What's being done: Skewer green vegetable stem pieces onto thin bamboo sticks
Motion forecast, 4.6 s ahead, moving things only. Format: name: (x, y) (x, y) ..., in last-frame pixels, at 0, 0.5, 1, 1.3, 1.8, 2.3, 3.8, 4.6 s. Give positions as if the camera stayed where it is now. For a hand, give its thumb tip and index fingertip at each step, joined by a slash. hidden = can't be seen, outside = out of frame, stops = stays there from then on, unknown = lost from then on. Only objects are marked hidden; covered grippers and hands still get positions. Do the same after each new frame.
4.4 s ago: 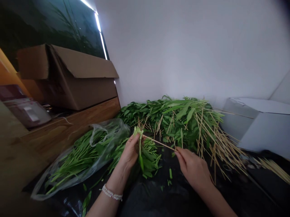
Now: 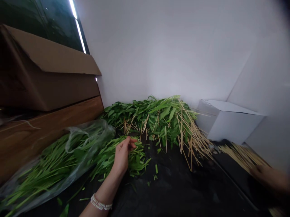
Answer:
bunch of bamboo sticks: hidden hidden hidden (176, 163) (176, 162) (186, 166) stops
thin bamboo stick: hidden hidden hidden hidden hidden (160, 143) (148, 154) (149, 156)
leafy green stem piece: hidden hidden hidden hidden (137, 153) (132, 146) (130, 158) (134, 159)
left hand: (131, 137)/(136, 142) (131, 138)/(138, 143) (134, 139)/(141, 144) (138, 141)/(143, 149) (149, 162)/(149, 161) (137, 137)/(136, 136) (133, 147)/(132, 146) (136, 147)/(137, 150)

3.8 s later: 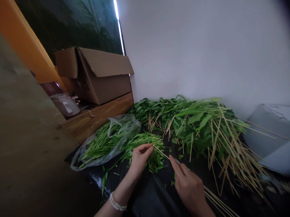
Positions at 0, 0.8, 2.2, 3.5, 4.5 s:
thin bamboo stick: (169, 158) (169, 160) (177, 159) (172, 159) (171, 159)
leafy green stem piece: (151, 157) (155, 159) (164, 170) (162, 170) (162, 167)
leafy green stem piece: hidden hidden (137, 147) (152, 154) (154, 156)
left hand: (155, 148)/(154, 146) (157, 148)/(158, 151) (142, 138)/(143, 138) (159, 144)/(159, 142) (160, 147)/(159, 145)
right hand: (180, 171)/(170, 157) (178, 171)/(171, 158) (182, 167)/(177, 158) (179, 169)/(173, 157) (179, 169)/(173, 158)

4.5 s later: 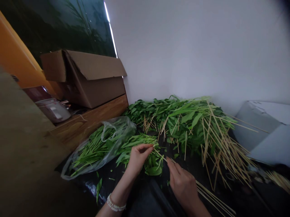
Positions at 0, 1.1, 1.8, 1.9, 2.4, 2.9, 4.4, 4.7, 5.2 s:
thin bamboo stick: (166, 160) (166, 161) (175, 158) (175, 157) (172, 158) (168, 158) (168, 159) (167, 160) (178, 154)
leafy green stem piece: (157, 169) (157, 169) (167, 171) (166, 168) (162, 168) (160, 168) hidden hidden hidden
leafy green stem piece: (149, 158) (155, 165) (159, 171) (158, 169) (154, 172) hidden hidden hidden hidden
leafy green stem piece: hidden hidden (150, 146) (151, 147) (145, 161) (148, 164) (150, 166) (151, 166) (159, 161)
left hand: (154, 148)/(154, 146) (164, 156)/(163, 160) (151, 143)/(152, 142) (152, 145)/(153, 142) (150, 145)/(152, 143) (154, 147)/(154, 146) (157, 149)/(155, 148) (158, 151)/(157, 151) (149, 141)/(150, 142)
right hand: (174, 169)/(167, 159) (173, 170)/(167, 159) (180, 164)/(175, 158) (180, 163)/(175, 158) (177, 164)/(172, 159) (176, 167)/(169, 158) (174, 167)/(168, 158) (174, 168)/(168, 159) (183, 162)/(177, 155)

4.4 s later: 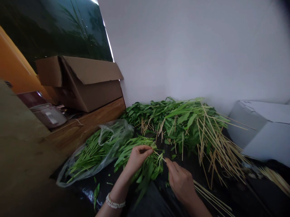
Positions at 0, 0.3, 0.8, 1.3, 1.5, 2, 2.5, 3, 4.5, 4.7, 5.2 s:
thin bamboo stick: (165, 160) (164, 161) (174, 155) (172, 157) (171, 157) (169, 158) (167, 158) (166, 159) (171, 158) (170, 158) (169, 158)
leafy green stem piece: (148, 168) (149, 168) (156, 162) hidden hidden hidden hidden hidden hidden hidden hidden
leafy green stem piece: hidden hidden hidden (144, 144) (142, 150) (146, 160) (148, 161) (149, 162) (153, 165) hidden hidden
leafy green stem piece: hidden hidden hidden hidden hidden hidden hidden hidden hidden (146, 147) (140, 154)
left hand: (154, 150)/(153, 150) (155, 153)/(154, 153) (146, 143)/(148, 144) (147, 142)/(150, 141) (146, 137)/(148, 136) (153, 146)/(153, 145) (154, 147)/(154, 146) (154, 149)/(155, 148) (145, 140)/(147, 140) (148, 144)/(148, 143) (146, 140)/(147, 138)
right hand: (171, 168)/(165, 159) (171, 169)/(165, 160) (179, 163)/(174, 156) (177, 163)/(172, 158) (177, 164)/(171, 158) (174, 165)/(169, 158) (174, 166)/(168, 158) (174, 167)/(168, 158) (177, 164)/(171, 160) (175, 165)/(170, 160) (174, 164)/(169, 160)

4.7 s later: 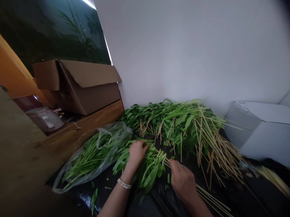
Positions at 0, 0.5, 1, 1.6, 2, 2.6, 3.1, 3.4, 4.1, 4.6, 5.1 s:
leafy green stem piece: (145, 149) (139, 156) (145, 160) (142, 159) hidden hidden hidden hidden hidden hidden hidden
leafy green stem piece: hidden hidden hidden hidden (151, 156) (146, 156) (148, 160) (148, 161) (150, 164) stops
left hand: (147, 146)/(147, 145) (144, 142)/(146, 141) (151, 149)/(150, 140) (148, 150)/(147, 145) (154, 157)/(154, 157) (149, 146)/(149, 143) (153, 148)/(152, 151) (153, 150)/(153, 150) (154, 152)/(155, 151) (155, 153)/(153, 157) (156, 155)/(158, 154)

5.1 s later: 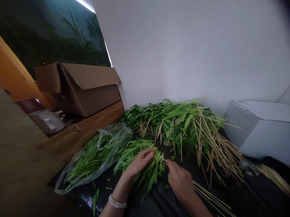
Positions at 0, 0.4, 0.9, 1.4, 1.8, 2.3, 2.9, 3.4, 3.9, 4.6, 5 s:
leafy green stem piece: hidden hidden (133, 157) (146, 162) (147, 162) (148, 163) (148, 164) hidden hidden hidden hidden
leafy green stem piece: hidden hidden hidden hidden hidden hidden hidden hidden (142, 147) (142, 156) (145, 159)
left hand: (156, 154)/(158, 154) (151, 156)/(151, 155) (139, 145)/(138, 146) (151, 152)/(149, 150) (152, 151)/(151, 150) (152, 152)/(151, 151) (153, 153)/(152, 155) (152, 149)/(152, 148) (145, 145)/(147, 144) (150, 144)/(151, 143) (153, 149)/(153, 148)

